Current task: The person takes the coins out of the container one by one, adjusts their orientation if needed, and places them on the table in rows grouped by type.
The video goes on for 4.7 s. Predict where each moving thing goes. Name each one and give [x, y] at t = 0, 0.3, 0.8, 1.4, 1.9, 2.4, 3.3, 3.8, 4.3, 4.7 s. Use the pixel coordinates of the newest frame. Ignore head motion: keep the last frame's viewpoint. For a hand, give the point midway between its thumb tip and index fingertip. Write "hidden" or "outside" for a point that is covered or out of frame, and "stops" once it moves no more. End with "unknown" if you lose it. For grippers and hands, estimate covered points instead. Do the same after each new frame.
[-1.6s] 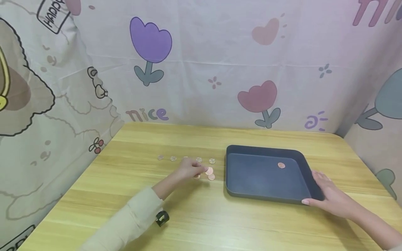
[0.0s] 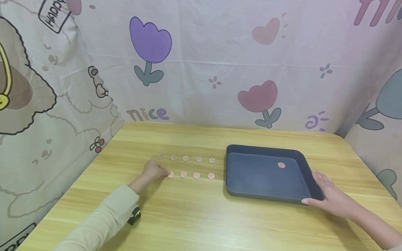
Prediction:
left hand: [163, 177] [161, 173] [186, 160] [226, 160] [251, 163] [271, 159] [281, 163] [280, 164] [277, 169] [274, 170]

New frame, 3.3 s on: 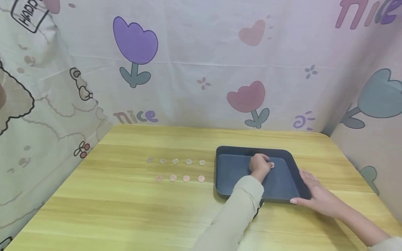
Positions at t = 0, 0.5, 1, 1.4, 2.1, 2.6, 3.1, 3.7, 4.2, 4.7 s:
copper coin: [271, 165] [271, 165] [270, 169] [267, 172] [256, 167] [241, 165] [225, 166] [195, 167] [171, 171] [150, 174]
left hand: [270, 164] [269, 165] [266, 169] [263, 171] [251, 169] [235, 167] [219, 168] [188, 169] [163, 174] [142, 178]

